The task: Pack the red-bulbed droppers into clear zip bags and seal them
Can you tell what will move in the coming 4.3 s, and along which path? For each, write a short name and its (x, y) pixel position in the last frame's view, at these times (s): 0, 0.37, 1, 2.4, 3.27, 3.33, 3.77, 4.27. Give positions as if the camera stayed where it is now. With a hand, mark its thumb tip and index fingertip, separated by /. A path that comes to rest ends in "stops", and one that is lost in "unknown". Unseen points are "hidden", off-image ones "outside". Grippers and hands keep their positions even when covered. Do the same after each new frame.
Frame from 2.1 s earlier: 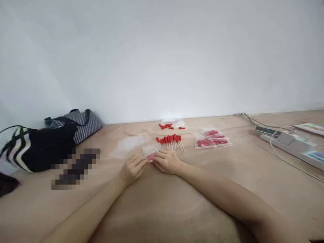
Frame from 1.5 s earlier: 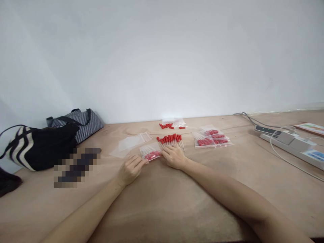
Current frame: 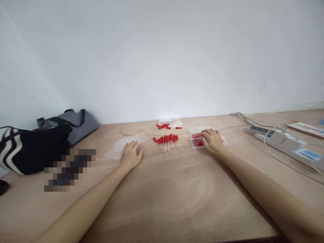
clear zip bag: (124, 144) (126, 143) (144, 152) (159, 173) (167, 173) stops
red-bulbed dropper: (178, 142) (178, 141) (185, 138) (175, 168) (172, 176) stops
left hand: (142, 149)/(141, 145) (138, 144)/(136, 141) (150, 159)/(153, 157) (171, 187)/(168, 162) (167, 189)/(171, 168) (165, 189)/(170, 170) (164, 187)/(170, 172) (164, 189)/(170, 173)
right hand: (203, 138)/(199, 137) (177, 145)/(178, 140) (183, 141)/(185, 131) (180, 164)/(180, 161) (179, 174)/(178, 164) (179, 173)/(179, 163) (184, 145)/(184, 144) (173, 139)/(176, 138)

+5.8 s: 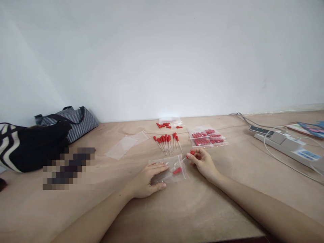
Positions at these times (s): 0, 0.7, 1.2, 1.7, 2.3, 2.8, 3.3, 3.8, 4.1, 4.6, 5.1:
red-bulbed dropper: (187, 157) (173, 171) stops
red-bulbed dropper: (179, 143) (179, 143) (179, 143) (181, 140) (197, 152) (186, 156) (170, 165) stops
red-bulbed dropper: hidden hidden hidden hidden (176, 139) (176, 139) (176, 139) (176, 139) (175, 139) (191, 142) (192, 152)
left hand: (166, 186)/(170, 168) (165, 181)/(171, 170) (164, 179)/(170, 168) (163, 181)/(169, 169) (164, 181)/(169, 168) (164, 180)/(169, 164) (165, 181)/(169, 165) (162, 177)/(168, 166) (164, 180)/(171, 169) stops
right hand: (188, 154)/(192, 153) (180, 169)/(179, 172) (182, 145)/(182, 143) (176, 140)/(178, 135) (197, 150)/(200, 144) (188, 154)/(189, 153) (176, 161)/(178, 161) (182, 151)/(183, 151) (174, 134)/(177, 134) (195, 130)/(196, 130) (197, 144)/(200, 145)

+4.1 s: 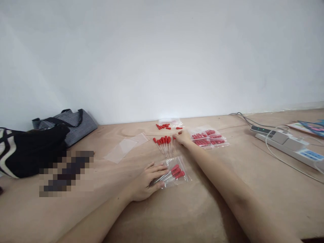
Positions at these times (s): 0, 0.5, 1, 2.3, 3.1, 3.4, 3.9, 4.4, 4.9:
red-bulbed dropper: (175, 141) (191, 144) (192, 154) (173, 169) (173, 169) (173, 169) (173, 169) hidden hidden
red-bulbed dropper: hidden (174, 142) (174, 142) (174, 142) (183, 141) (197, 151) (193, 152) (179, 161) (176, 162)
left hand: (164, 184)/(171, 172) (164, 188)/(169, 173) (164, 187)/(171, 173) (163, 183)/(170, 172) (164, 187)/(171, 170) (164, 186)/(170, 171) (164, 186)/(170, 171) (165, 185)/(167, 165) (164, 185)/(167, 166)
right hand: (174, 135)/(176, 135) (195, 132)/(196, 131) (198, 145)/(201, 147) (184, 154)/(185, 155) (186, 137)/(185, 130) (199, 146)/(201, 141) (194, 149)/(198, 147) (183, 156)/(183, 157) (180, 159)/(178, 159)

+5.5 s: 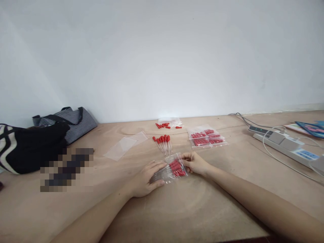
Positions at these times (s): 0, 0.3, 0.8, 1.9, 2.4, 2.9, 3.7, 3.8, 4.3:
clear zip bag: (171, 169) (170, 169) (169, 169) (151, 167) (148, 159) (151, 157) (150, 156) stops
left hand: (164, 182)/(168, 165) (163, 182)/(169, 165) (162, 182)/(169, 169) (152, 186)/(149, 163) (150, 178)/(149, 158) (142, 172)/(147, 169) (142, 168)/(145, 170) (143, 168)/(145, 169) (145, 166)/(147, 167)
right hand: (177, 161)/(178, 162) (176, 162)/(177, 160) (177, 166)/(177, 161) (159, 176)/(156, 165) (149, 171)/(151, 166) (165, 167)/(165, 165) (161, 161)/(163, 162) (159, 161)/(162, 162) (155, 162)/(157, 163)

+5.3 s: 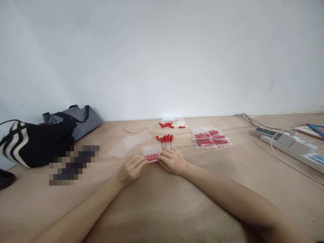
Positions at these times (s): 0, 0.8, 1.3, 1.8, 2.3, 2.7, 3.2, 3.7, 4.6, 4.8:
clear zip bag: (151, 153) (152, 155) (150, 158) (193, 137) (198, 136) stops
clear zip bag: (123, 147) (123, 147) (123, 147) (121, 146) (130, 149) (149, 165) (159, 175) (162, 173) stops
red-bulbed dropper: hidden hidden (173, 142) (173, 142) (173, 142) (173, 142) (174, 142) (195, 151) (190, 156) (189, 157)
left hand: (146, 164)/(149, 164) (146, 166)/(149, 168) (145, 171)/(149, 169) (135, 155)/(130, 148) (138, 162)/(136, 155) (146, 176)/(148, 169) (155, 190)/(162, 175) (175, 189)/(175, 162) stops
right hand: (158, 160)/(158, 160) (163, 159)/(163, 160) (161, 162)/(158, 162) (200, 140)/(197, 141) (206, 143)/(200, 139) (175, 141)/(177, 138) (173, 140)/(175, 136) (194, 148)/(198, 137) (190, 152)/(195, 144) (188, 154)/(193, 148)

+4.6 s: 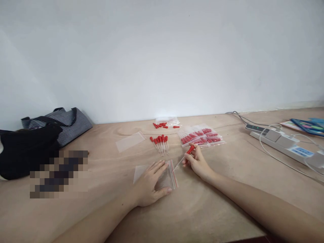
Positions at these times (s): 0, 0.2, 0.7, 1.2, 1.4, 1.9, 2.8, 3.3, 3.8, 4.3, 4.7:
clear zip bag: (156, 175) (154, 176) (156, 175) (158, 174) (159, 172) stops
red-bulbed dropper: (184, 157) (183, 158) (181, 161) (167, 175) (169, 172) (160, 174) stops
red-bulbed dropper: (167, 143) (167, 143) (167, 143) (167, 143) (167, 143) (167, 143) (171, 143) (185, 152) (167, 165) (162, 168) (160, 170)
left hand: (170, 191)/(170, 164) (170, 191)/(170, 164) (167, 185)/(166, 160) (169, 182)/(169, 158) (161, 186)/(164, 164) (156, 182)/(159, 166) (155, 184)/(158, 167) (155, 182)/(158, 166) (154, 179)/(161, 167) stops
right hand: (184, 153)/(189, 144) (182, 155)/(187, 148) (181, 158)/(185, 154) (175, 173)/(173, 163) (175, 170)/(175, 161) (171, 170)/(167, 159) (173, 135)/(174, 134) (188, 145)/(191, 145) (171, 162)/(174, 159) (168, 163)/(170, 163) (170, 160)/(171, 163)

